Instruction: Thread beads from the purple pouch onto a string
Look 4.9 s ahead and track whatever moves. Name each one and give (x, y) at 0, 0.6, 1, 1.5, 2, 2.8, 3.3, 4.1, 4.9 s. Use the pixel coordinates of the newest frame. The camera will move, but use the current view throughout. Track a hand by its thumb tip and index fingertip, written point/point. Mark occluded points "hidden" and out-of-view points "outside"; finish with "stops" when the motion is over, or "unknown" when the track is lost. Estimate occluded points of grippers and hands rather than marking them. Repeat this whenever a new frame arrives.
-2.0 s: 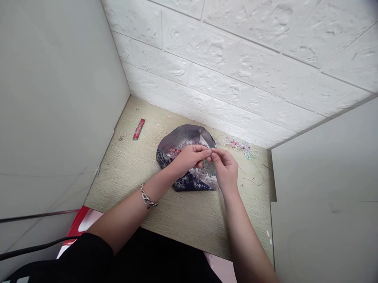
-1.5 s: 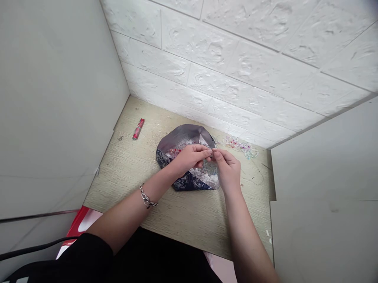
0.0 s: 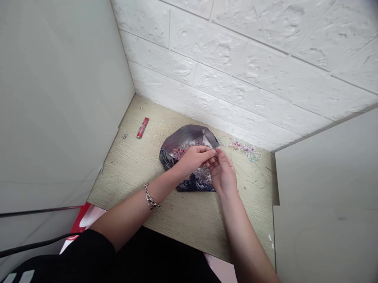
thin beading string: (216, 152) (216, 152) (216, 152) (218, 156) (219, 154) (194, 128) (191, 128) (190, 129) (185, 127)
left hand: (217, 153)/(215, 159) (217, 153)/(215, 160) (217, 152)/(216, 160) (220, 156)/(217, 164) (219, 155)/(222, 160) (191, 127)/(194, 131) (189, 127)/(192, 130) (188, 127)/(191, 131) (183, 126)/(184, 130)
right hand: (221, 153)/(217, 150) (219, 154)/(216, 150) (218, 155)/(214, 151) (222, 157)/(217, 159) (224, 157)/(219, 157) (190, 180)/(178, 180) (194, 169)/(189, 160) (200, 156)/(188, 162) (210, 156)/(202, 156)

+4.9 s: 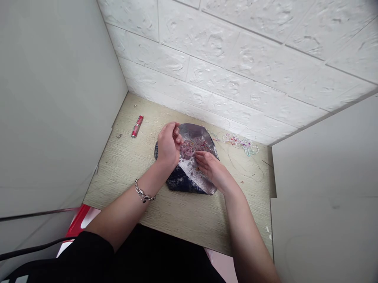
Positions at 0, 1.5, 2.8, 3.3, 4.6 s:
thin beading string: (178, 124) (182, 127) (185, 128) (202, 137) (207, 151)
left hand: (176, 123)/(178, 126) (180, 126)/(182, 130) (184, 128)/(186, 131) (201, 138)/(203, 143) (205, 152)/(203, 158)
right hand: (206, 153)/(198, 152) (187, 179)/(180, 179) (196, 161)/(192, 164) (207, 153)/(203, 152) (213, 150)/(212, 148)

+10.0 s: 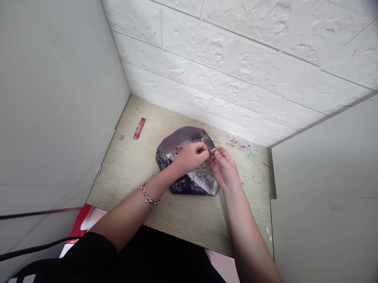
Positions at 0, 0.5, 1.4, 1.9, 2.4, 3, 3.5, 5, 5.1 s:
thin beading string: (210, 153) (210, 153) (209, 152) (208, 152) (209, 153) (209, 153) (209, 153) (182, 124) (182, 124)
left hand: (207, 153)/(207, 158) (206, 153)/(205, 159) (206, 152)/(204, 158) (206, 151)/(203, 156) (206, 152)/(203, 158) (207, 154)/(206, 160) (209, 155)/(206, 161) (181, 122)/(184, 125) (180, 122)/(182, 124)
right hand: (216, 152)/(218, 150) (215, 152)/(218, 149) (212, 154)/(217, 148) (212, 155)/(217, 148) (213, 154)/(218, 147) (211, 155)/(216, 147) (213, 154)/(216, 145) (186, 161)/(179, 165) (190, 157)/(181, 161)

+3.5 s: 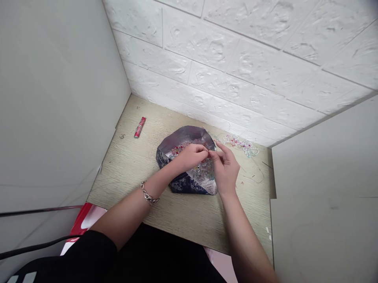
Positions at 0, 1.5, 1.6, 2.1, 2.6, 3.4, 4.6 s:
thin beading string: (209, 153) (182, 124) (182, 123) (177, 122) (211, 135) stops
left hand: (209, 154)/(206, 161) (181, 121)/(184, 124) (180, 121)/(183, 123) (175, 121)/(177, 123) (178, 123)/(179, 125) (176, 122)/(178, 125) (192, 136)/(193, 137)
right hand: (213, 153)/(216, 144) (186, 160)/(179, 164) (190, 157)/(181, 160) (209, 151)/(202, 150) (181, 172)/(174, 167) (214, 151)/(202, 146) (189, 159)/(183, 161)

